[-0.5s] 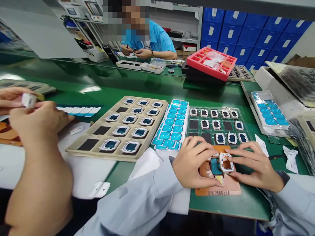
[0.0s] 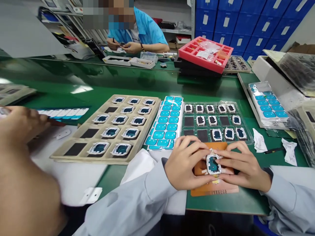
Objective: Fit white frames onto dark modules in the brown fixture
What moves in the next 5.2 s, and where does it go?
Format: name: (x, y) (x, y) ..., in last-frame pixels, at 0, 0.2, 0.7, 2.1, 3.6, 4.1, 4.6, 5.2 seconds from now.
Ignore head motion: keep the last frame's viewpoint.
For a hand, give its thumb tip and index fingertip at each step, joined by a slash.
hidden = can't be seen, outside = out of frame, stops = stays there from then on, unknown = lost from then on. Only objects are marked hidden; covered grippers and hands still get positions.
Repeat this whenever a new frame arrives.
white plastic frame: (213, 165) (213, 165) (220, 163) hidden (225, 120) stops
white plastic frame: (213, 121) (213, 121) (213, 121) (213, 121) (226, 158) (224, 159) (226, 157) (226, 156)
left hand: (217, 178)/(213, 155) (216, 178)/(212, 155) (220, 194)/(224, 147) (175, 138)/(165, 133) (211, 185)/(218, 174) (212, 194)/(216, 170) (215, 195)/(215, 172) (214, 190)/(215, 172)
right hand: (220, 172)/(216, 162) (219, 173)/(216, 163) (223, 174)/(224, 154) (220, 127)/(215, 124) (231, 168)/(227, 160) (230, 166)/(227, 159) (228, 164)/(226, 156) (228, 163)/(226, 156)

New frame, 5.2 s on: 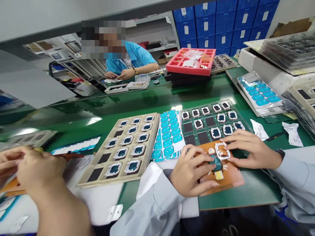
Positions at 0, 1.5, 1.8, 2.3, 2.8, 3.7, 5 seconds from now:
white plastic frame: (222, 151) (219, 158) (225, 153) (229, 123) (210, 121) stops
white plastic frame: (198, 124) (198, 124) (198, 124) (198, 124) (198, 124) (217, 137) (227, 145)
blue adhesive film piece: (216, 163) (217, 159) (224, 152) (229, 122) hidden hidden hidden
left hand: (218, 185)/(217, 168) (210, 169)/(206, 139) (179, 142)/(169, 135) (181, 139)/(173, 139) (179, 141)/(172, 139) (180, 144)/(172, 141) (212, 175)/(219, 174)
right hand: (228, 157)/(225, 152) (223, 166)/(220, 150) (228, 161)/(223, 141) (228, 130)/(224, 118) (210, 123)/(206, 122) (225, 141)/(222, 137) (236, 148)/(233, 142)

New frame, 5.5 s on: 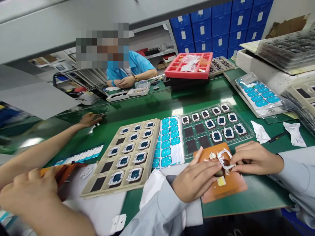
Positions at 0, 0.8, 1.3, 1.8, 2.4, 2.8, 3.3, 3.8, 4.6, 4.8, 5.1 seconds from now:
white plastic frame: (225, 159) (226, 159) (227, 160) (217, 168) (220, 159) (207, 124) (200, 128) stops
white plastic frame: (225, 108) (225, 108) (225, 108) (225, 108) (225, 108) (225, 108) (226, 106) (226, 107) (226, 154) (226, 154) (225, 159)
blue adhesive film piece: (218, 170) (218, 171) (218, 169) (217, 168) (220, 158) (207, 123) hidden hidden hidden hidden hidden
left hand: (214, 178)/(224, 169) (211, 170)/(221, 165) (220, 188)/(220, 172) (220, 182)/(214, 157) (183, 141)/(183, 138) (180, 140)/(173, 136) (177, 139)/(173, 136) (175, 140)/(172, 136) (178, 138)/(180, 135) (180, 138)/(182, 134) (178, 142)/(181, 141)
right hand: (234, 168)/(230, 167) (234, 167)/(230, 160) (233, 168)/(228, 160) (223, 174)/(219, 165) (226, 162)/(225, 155) (203, 129)/(204, 125) (225, 110)/(224, 107) (221, 106)/(226, 105) (235, 152)/(234, 147) (234, 156)/(234, 150) (233, 165)/(230, 157)

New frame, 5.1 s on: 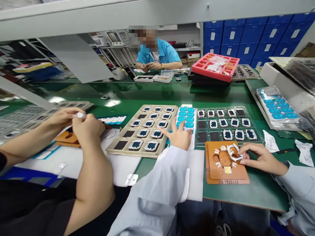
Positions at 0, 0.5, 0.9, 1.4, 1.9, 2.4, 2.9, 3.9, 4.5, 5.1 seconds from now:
white plastic frame: (234, 153) (237, 150) (237, 149) (233, 151) (228, 153) (241, 137) (244, 113) (241, 112) stops
blue adhesive film piece: hidden (224, 158) (225, 159) (226, 157) (225, 158) (238, 139) hidden hidden hidden hidden
left hand: (191, 130)/(193, 131) (216, 152)/(223, 154) (218, 156)/(225, 156) (217, 154)/(224, 155) (226, 169)/(222, 153) (196, 128)/(192, 122) (191, 126)/(185, 122) (190, 126)/(185, 120) (189, 126)/(186, 122) (190, 128)/(190, 118)
right hand: (240, 160)/(238, 154) (240, 158)/(236, 152) (240, 159)/(237, 153) (234, 164)/(233, 157) (229, 166)/(231, 162) (241, 142)/(241, 139) (245, 115)/(243, 116) (234, 119)/(232, 117) stops

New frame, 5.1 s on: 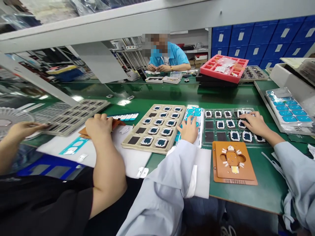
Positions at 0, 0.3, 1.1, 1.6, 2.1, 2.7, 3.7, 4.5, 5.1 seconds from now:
white plastic frame: (241, 114) (240, 114) (244, 110) (243, 142) (242, 141) (233, 147) (240, 148) (243, 132) (232, 122)
blue adhesive film piece: hidden hidden (232, 159) (231, 156) (230, 158) (231, 156) (238, 155) (243, 133) hidden
left hand: (197, 127)/(198, 117) (198, 121)/(194, 113) (230, 173)/(235, 160) (229, 179)/(233, 161) (229, 182)/(233, 162) (233, 168)/(229, 147) (203, 128)/(194, 114) (195, 125)/(194, 121) (223, 157)/(232, 160)
right hand: (242, 121)/(239, 118) (242, 121)/(238, 117) (242, 114)/(240, 114) (246, 153)/(242, 155) (247, 158)/(244, 150) (236, 164)/(235, 155) (241, 164)/(243, 150) (243, 139)/(248, 132) (229, 125)/(228, 123)

